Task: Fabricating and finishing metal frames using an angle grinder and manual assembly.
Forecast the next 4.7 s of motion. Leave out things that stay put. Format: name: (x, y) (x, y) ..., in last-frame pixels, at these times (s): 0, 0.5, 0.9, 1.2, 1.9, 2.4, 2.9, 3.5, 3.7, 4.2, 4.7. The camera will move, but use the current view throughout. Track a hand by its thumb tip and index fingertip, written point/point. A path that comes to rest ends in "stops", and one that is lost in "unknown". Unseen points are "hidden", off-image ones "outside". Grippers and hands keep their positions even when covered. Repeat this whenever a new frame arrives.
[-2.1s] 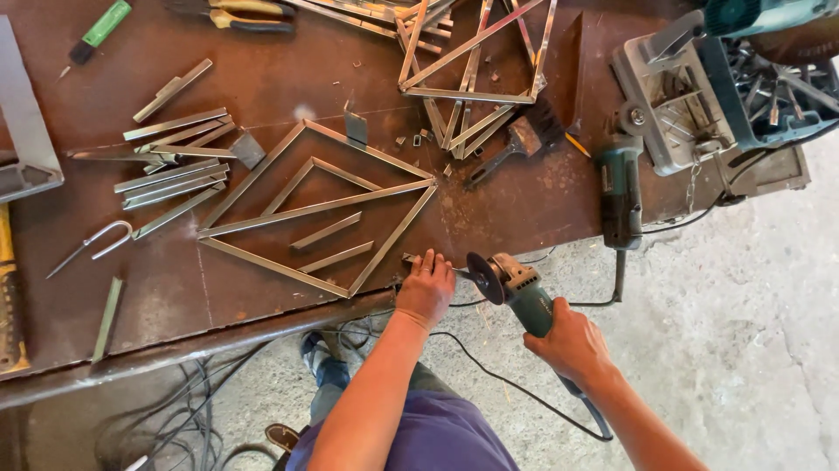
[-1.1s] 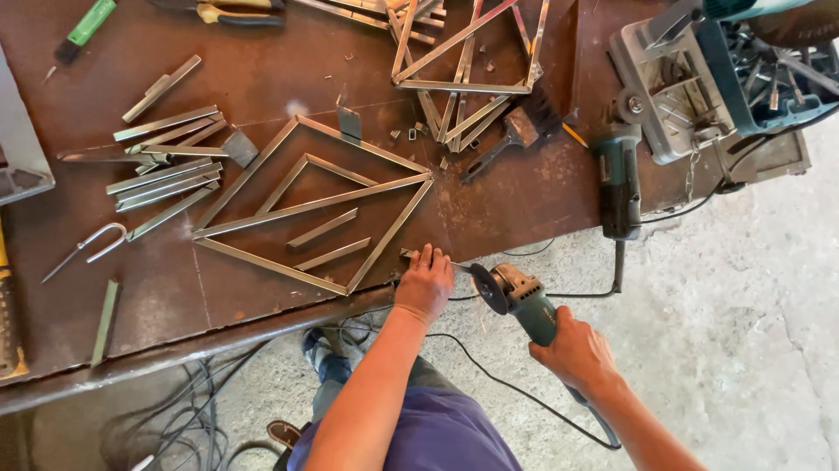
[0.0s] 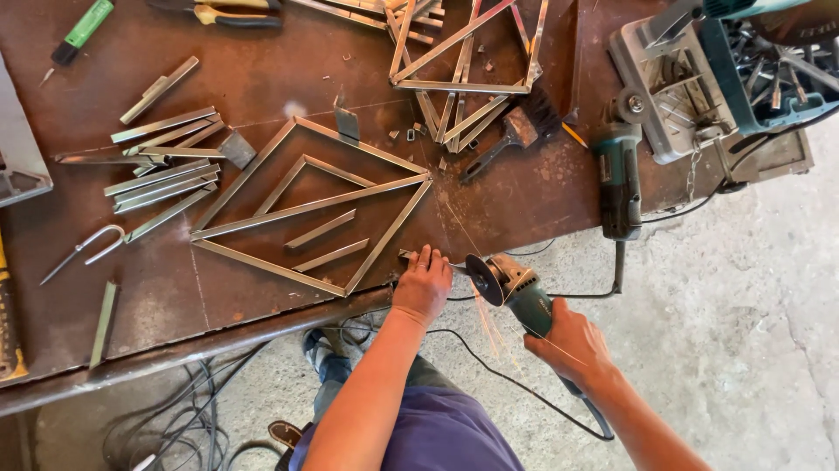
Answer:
teal angle grinder with cutting disc: (527, 304) (529, 308) (523, 297) (524, 300) (525, 307) (522, 304) (538, 310) (570, 338) (568, 338) (555, 310) (528, 293)
short square steel tube: (433, 262) (434, 259) (431, 260) (430, 259) (431, 260) (429, 262) (436, 261) (448, 260) (443, 256) (455, 280) (451, 294)
left hand: (443, 263)/(445, 257) (442, 263)/(441, 257) (440, 261)/(443, 255) (441, 261)/(444, 256) (441, 260)/(442, 257) (439, 262)/(441, 258) (438, 268)/(439, 259) (446, 271)/(453, 257) (457, 267)/(431, 277) (457, 295)/(442, 282) (455, 283)/(448, 283)
right hand: (524, 336)/(552, 324) (535, 347)/(554, 324) (522, 329)/(548, 315) (521, 332)/(548, 320) (525, 341)/(552, 328) (522, 335)/(549, 322) (539, 348)/(560, 329) (560, 370)/(581, 363) (558, 369)/(579, 363) (549, 343)/(569, 324) (522, 324)/(547, 309)

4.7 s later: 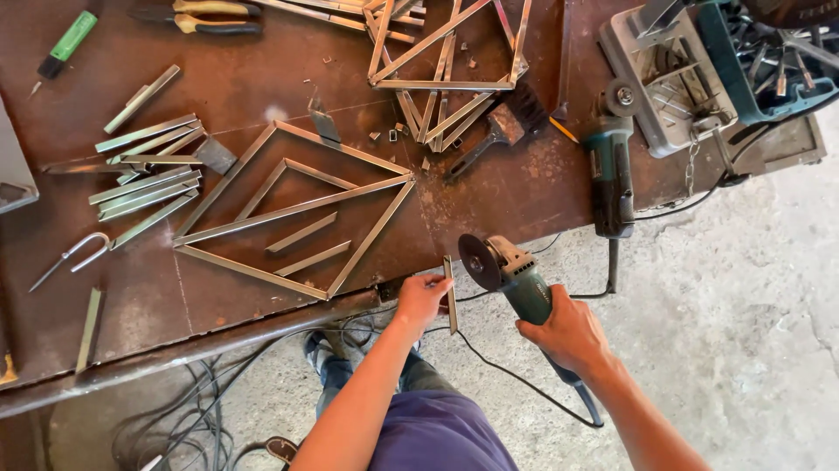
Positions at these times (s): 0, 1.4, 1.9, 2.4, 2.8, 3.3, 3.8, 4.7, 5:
teal angle grinder with cutting disc: (523, 292) (526, 299) (522, 301) (520, 296) (510, 297) (507, 299) (517, 304) (520, 312) (534, 315)
short square steel tube: (450, 293) (430, 236) (433, 235) (417, 232) (417, 231) (414, 233) (418, 226) (425, 231) (424, 233)
left hand: (452, 282)/(447, 282) (431, 227)/(425, 227) (435, 224)/(430, 225) (405, 221)/(404, 231) (407, 221)/(403, 230) (405, 222)/(400, 228) (404, 222)/(404, 228) (414, 223)/(422, 223) (415, 225)/(420, 221)
right hand: (515, 323)/(544, 308) (522, 338)/(549, 314) (520, 340)/(546, 316) (503, 328)/(538, 320) (492, 329)/(527, 320) (488, 330)/(523, 321) (498, 336)/(525, 328) (509, 348)/(531, 325) (524, 351)/(544, 330)

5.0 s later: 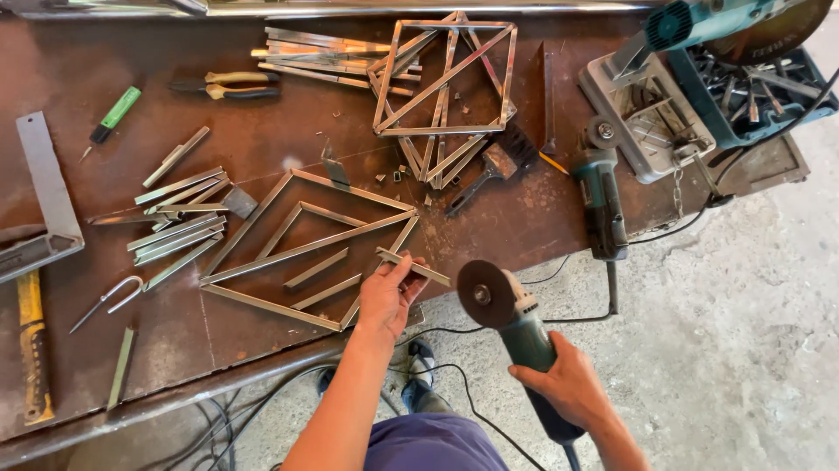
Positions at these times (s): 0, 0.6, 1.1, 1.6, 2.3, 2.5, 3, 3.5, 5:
teal angle grinder with cutting disc: (522, 336) (537, 332) (524, 321) (503, 297) (497, 293) stops
short square steel tube: (413, 267) (431, 291) (441, 324) (441, 316) (442, 316) stops
left hand: (403, 261)/(408, 256) (428, 282)/(434, 282) (442, 315)/(448, 317) (447, 306)/(440, 301) (448, 306)/(441, 303) stops
right hand: (515, 372)/(533, 350) (528, 368)/(547, 353) (521, 356)/(543, 329) (498, 331)/(524, 314) (497, 326)/(521, 308) stops

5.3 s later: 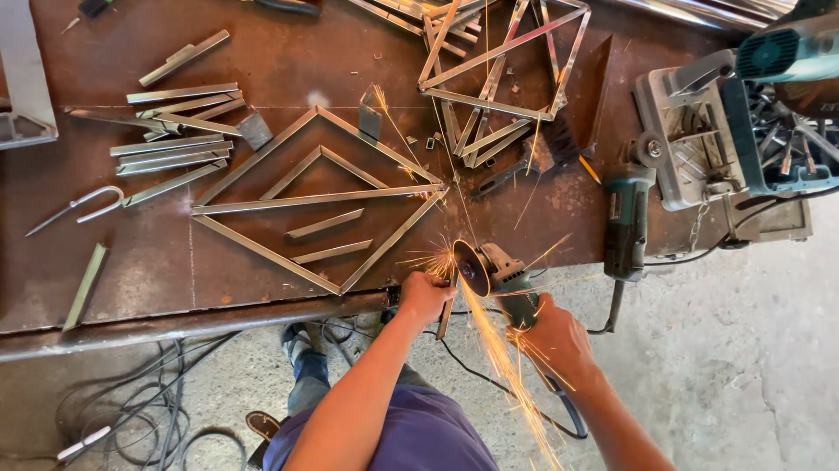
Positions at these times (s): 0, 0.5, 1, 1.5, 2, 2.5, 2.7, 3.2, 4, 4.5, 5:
right hand: (499, 330)/(534, 319) (503, 327)/(536, 318) (507, 331)/(540, 321) (509, 328)/(542, 318) (512, 325)/(538, 309) (521, 331)/(545, 310) (517, 333)/(542, 315) (512, 326)/(539, 312) stops

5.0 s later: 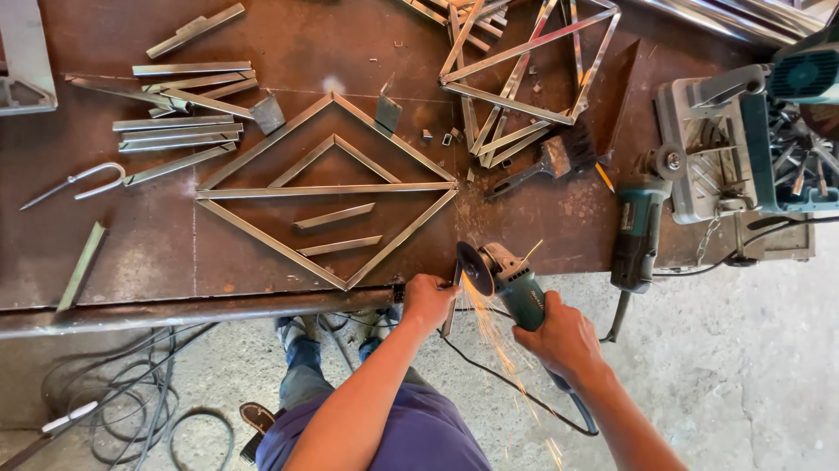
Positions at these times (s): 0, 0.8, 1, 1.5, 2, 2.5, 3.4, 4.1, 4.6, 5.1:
teal angle grinder with cutting disc: (520, 294) (520, 292) (520, 290) (516, 288) (517, 291) (519, 293) (576, 299) (571, 282) (531, 225) (527, 214)
short square steel tube: (452, 300) (453, 299) (455, 298) (454, 297) (454, 299) (452, 296) (444, 286) (458, 209) (458, 199) (455, 189)
left hand: (458, 291)/(452, 293) (459, 289)/(453, 291) (459, 290)/(454, 291) (460, 290)/(453, 291) (459, 290)/(453, 291) (458, 289)/(452, 289) (442, 268)/(456, 278) (455, 221)/(446, 220) (458, 210)/(448, 210) (460, 199)/(450, 199)
right hand: (512, 328)/(544, 318) (512, 325)/(543, 315) (511, 323)/(542, 313) (511, 323)/(541, 311) (510, 323)/(542, 312) (507, 326)/(541, 316) (550, 328)/(580, 326) (548, 308)/(577, 307) (520, 254)/(548, 251) (519, 243)/(548, 237)

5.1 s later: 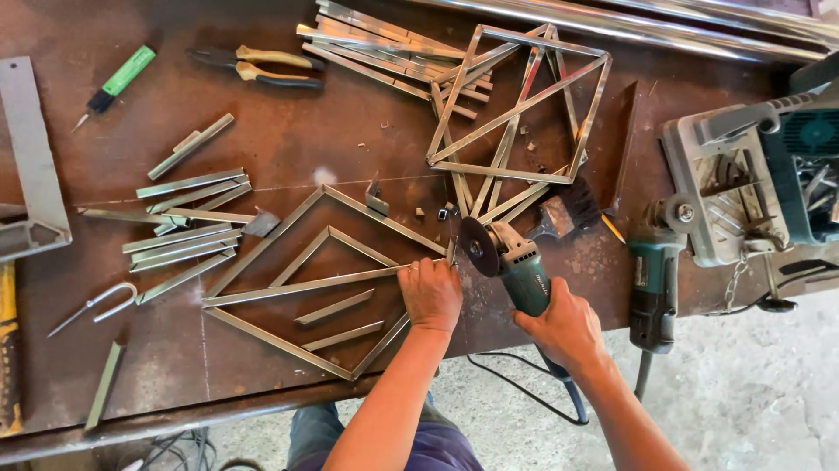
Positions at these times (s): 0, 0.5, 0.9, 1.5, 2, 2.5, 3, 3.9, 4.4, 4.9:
teal angle grinder with cutting disc: (524, 280) (521, 270) (520, 271) (509, 265) (510, 267) (511, 270) (515, 273) (507, 272) (506, 268) (513, 267)
left hand: (455, 267)/(445, 268) (450, 263)/(446, 273) (447, 263)/(446, 272) (449, 265)/(446, 270) (448, 267)/(446, 268) (445, 267)/(445, 269) (444, 267)/(445, 270) (443, 266)/(442, 265) (435, 264)/(436, 266) (443, 261)/(440, 265)
right hand: (517, 313)/(549, 301) (514, 307)/(546, 292) (512, 308)/(544, 293) (506, 300)/(537, 283) (509, 305)/(538, 286) (507, 305)/(538, 284) (510, 312)/(538, 283) (507, 308)/(535, 288) (497, 301)/(533, 286) (503, 302)/(534, 285)

